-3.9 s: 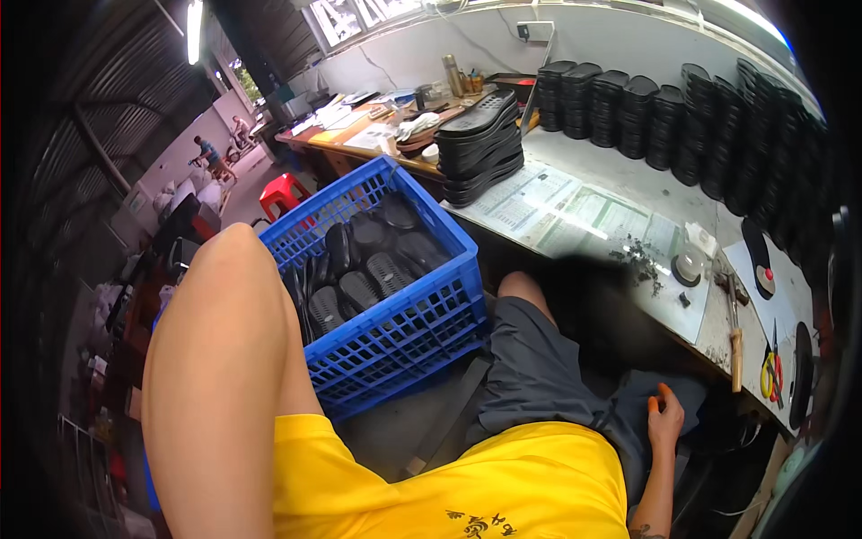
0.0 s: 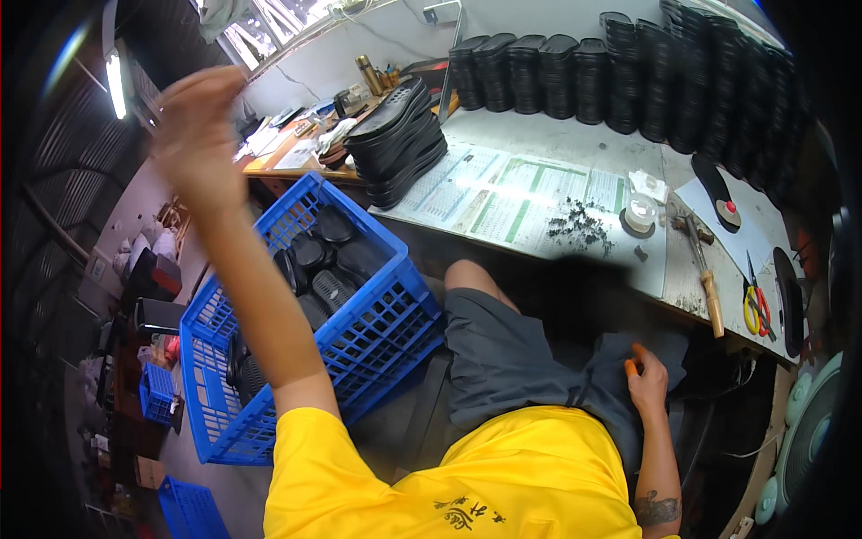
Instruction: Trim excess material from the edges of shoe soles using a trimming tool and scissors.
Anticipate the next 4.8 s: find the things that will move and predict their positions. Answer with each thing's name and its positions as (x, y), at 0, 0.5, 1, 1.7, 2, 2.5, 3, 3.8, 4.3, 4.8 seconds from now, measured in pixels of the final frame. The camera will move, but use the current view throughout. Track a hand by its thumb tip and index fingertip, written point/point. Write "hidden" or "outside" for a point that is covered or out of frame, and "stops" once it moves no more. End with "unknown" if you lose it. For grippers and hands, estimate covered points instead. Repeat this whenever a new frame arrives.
black shoe sole: (388, 109) (376, 113) (343, 64) (577, 316) (573, 324) (592, 307) (593, 303) (598, 305) (584, 314) (576, 324)
right hand: (628, 360)/(633, 342) (616, 365)/(622, 351) (611, 345)/(618, 326) (602, 325)/(607, 302) unknown

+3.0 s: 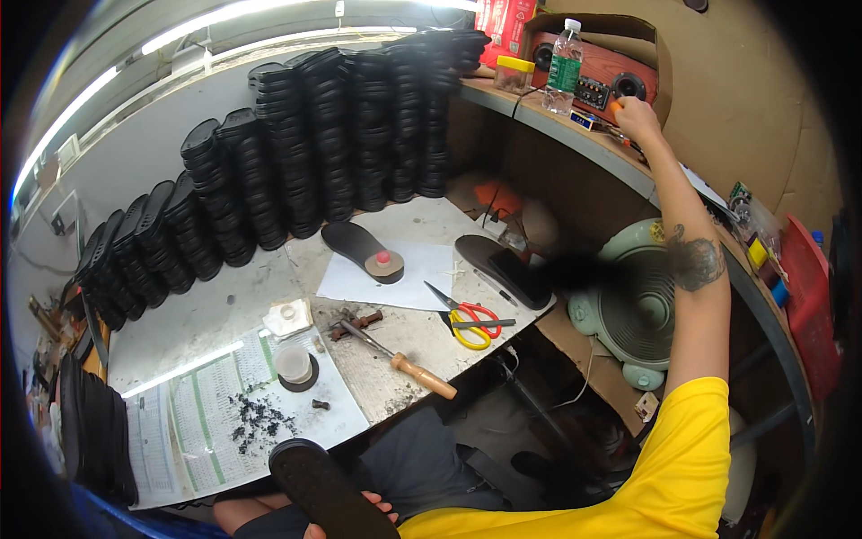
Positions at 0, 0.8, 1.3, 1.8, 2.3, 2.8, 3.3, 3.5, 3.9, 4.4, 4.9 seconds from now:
black shoe sole: (330, 495) (334, 497) (333, 506) (336, 515) (305, 527) outside outside outside outside outside outside
small steel trimming blade: hidden hidden hidden hidden (348, 429) (388, 529) (341, 496) (347, 485) (329, 525) (310, 526) (321, 532)
left hand: (315, 523)/(371, 494) (316, 525)/(372, 495) (312, 534)/(368, 501) (307, 536)/(369, 504) outside/(300, 486) outside/(316, 517) outside/(249, 521) outside/(231, 509) outside/(240, 513) unknown
right hand: (611, 107)/(609, 106) (606, 127)/(611, 129) (611, 153)/(620, 144) (650, 102)/(650, 99) (417, 440)/(406, 434) (360, 529)/(341, 521) (367, 508)/(346, 507) (356, 496)/(348, 496) (343, 524)/(339, 517) (324, 522)/(318, 516) (336, 529)/(331, 524)

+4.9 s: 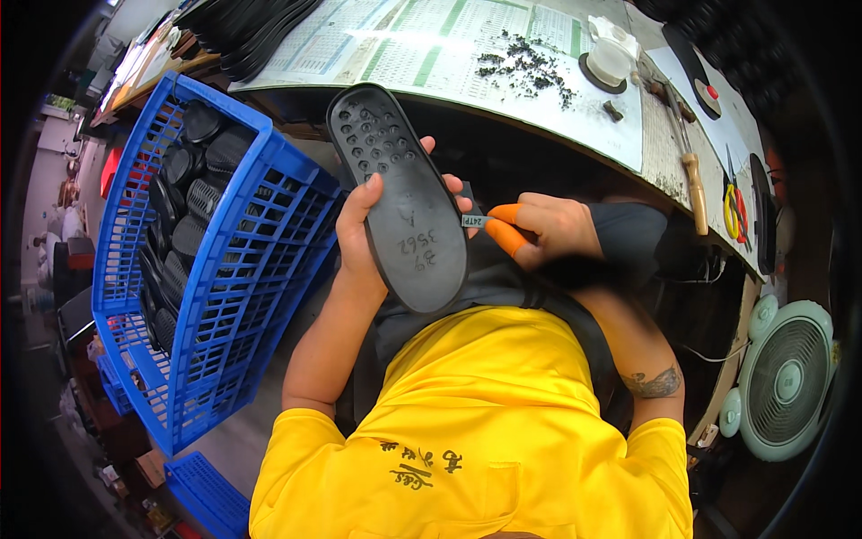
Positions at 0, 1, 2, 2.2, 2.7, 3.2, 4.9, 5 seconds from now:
black shoe sole: (400, 198) (398, 205) (355, 194) (354, 197) (349, 202) hidden (351, 146) (353, 147)
small steel trimming blade: (474, 221) (448, 215) (455, 225) (459, 233) (460, 246) (460, 251) hidden hidden
left hand: (366, 175)/(430, 141) (366, 192)/(439, 152) (317, 177)/(365, 127) (316, 183)/(364, 127) (317, 189)/(354, 135) unknown
right hand: (496, 232)/(496, 221) (477, 226)/(483, 212) (477, 237)/(480, 227) (480, 244)/(482, 234) (477, 255)/(485, 244) (473, 262)/(482, 252) (523, 132)/(508, 143) (530, 138)/(514, 145)

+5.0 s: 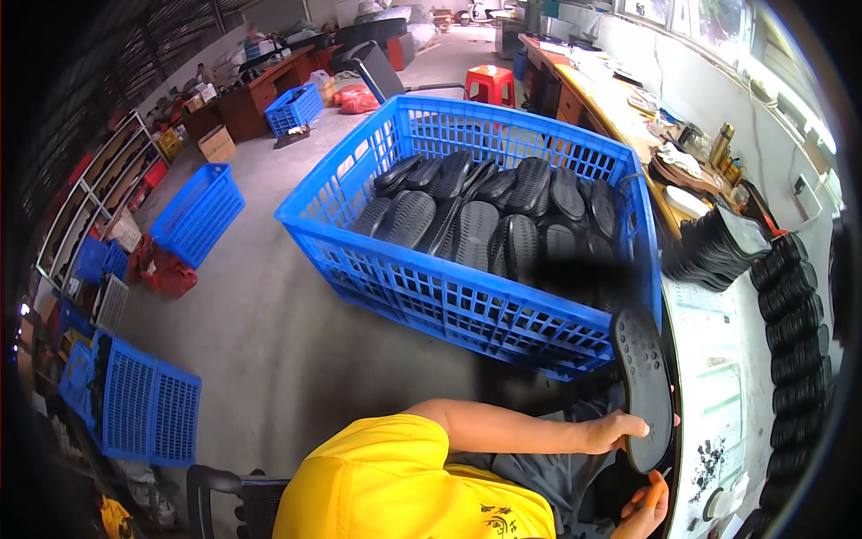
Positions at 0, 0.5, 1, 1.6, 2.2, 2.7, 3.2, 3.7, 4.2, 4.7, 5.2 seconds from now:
black shoe sole: (645, 388) (643, 392) (629, 416) (630, 411) (628, 410) (633, 405) (626, 426) stops
small steel trimming blade: hidden (639, 483) (634, 496) (625, 491) (611, 499) (587, 502) (634, 504) (647, 497) (634, 499) (630, 504) (625, 502)
left hand: (643, 426)/(673, 396) (635, 418)/(668, 402) (620, 436)/(643, 429) (618, 446)/(646, 420) (611, 454)/(641, 419) (621, 453)/(652, 419) (622, 449)/(634, 446) (625, 446)/(637, 443) (622, 452)/(636, 445) stops
right hand: (665, 481)/(655, 473) (635, 495)/(632, 489) (630, 509)/(637, 501) (622, 505)/(630, 497) (605, 510)/(615, 504) (580, 513)/(591, 507) (622, 495)/(624, 486) (632, 508)/(646, 497) (626, 510)/(637, 504) (621, 515)/(629, 514) (616, 512)/(627, 508)

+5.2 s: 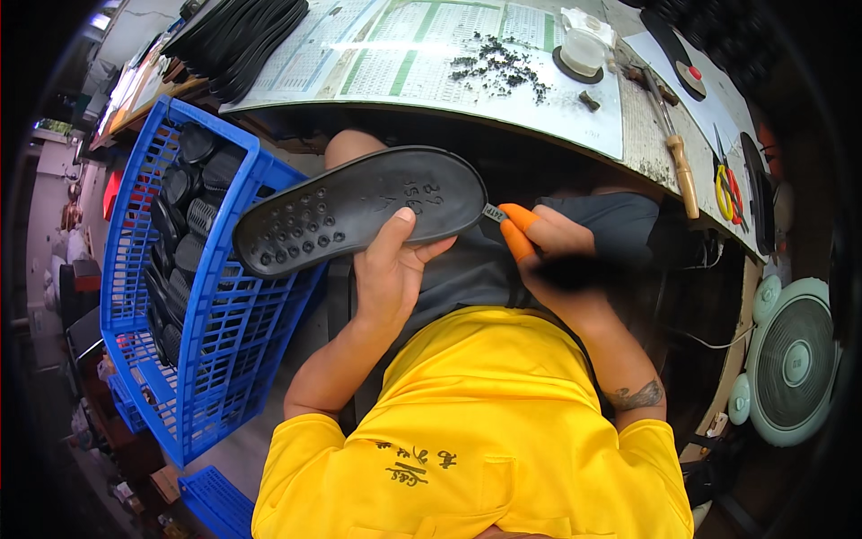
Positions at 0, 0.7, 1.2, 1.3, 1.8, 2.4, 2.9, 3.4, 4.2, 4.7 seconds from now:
black shoe sole: (361, 208) (372, 208) (392, 204) (380, 206) (374, 273) (456, 281) (453, 272) (463, 281) (458, 304) (455, 285)
small steel trimming blade: (494, 214) (496, 223) (520, 210) (520, 199) (529, 214) (564, 189) (564, 212) (529, 247) (557, 221) (708, 138)
left hand: (406, 213)/(414, 183) (407, 212)/(424, 190) (418, 214)/(436, 195) (421, 217)/(434, 196) (437, 252)/(423, 211) (436, 215)/(492, 231) (412, 200)/(504, 223) (416, 212)/(506, 232) (443, 239)/(510, 282) (416, 210)/(513, 254)
right hand: (506, 230)/(507, 212) (506, 240)/(509, 224) (495, 225)/(492, 207) (491, 221)/(486, 201) (500, 236)/(487, 222) (533, 211)/(525, 202) (569, 227)/(568, 202) (545, 261)/(540, 238) (577, 232)/(565, 208) (707, 151)/(712, 140)

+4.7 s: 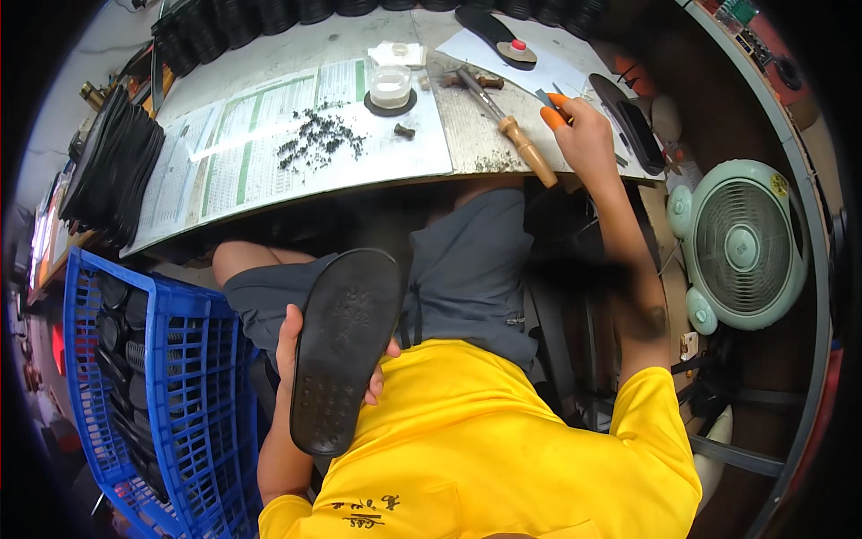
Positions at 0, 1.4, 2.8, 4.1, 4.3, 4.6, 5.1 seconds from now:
black shoe sole: (342, 350) (335, 336) (324, 342) (330, 351) (329, 353) (330, 357) (329, 363)
red and yellow scissors: (560, 93) (560, 93) (560, 93) (403, 246) (398, 249) (401, 252) (411, 251)
left hand: (285, 300)/(382, 303) (283, 286)/(367, 290) (270, 301)/(351, 292) (243, 324)/(347, 284) (241, 327)/(342, 284) (241, 328)/(343, 286) (240, 332)/(341, 292)
right hand: (547, 113)/(549, 100) (742, 46)/(745, 48) (617, 154)/(626, 156) (428, 280)/(433, 233) (424, 284)/(429, 235) (428, 283)/(433, 243) (442, 280)/(441, 243)

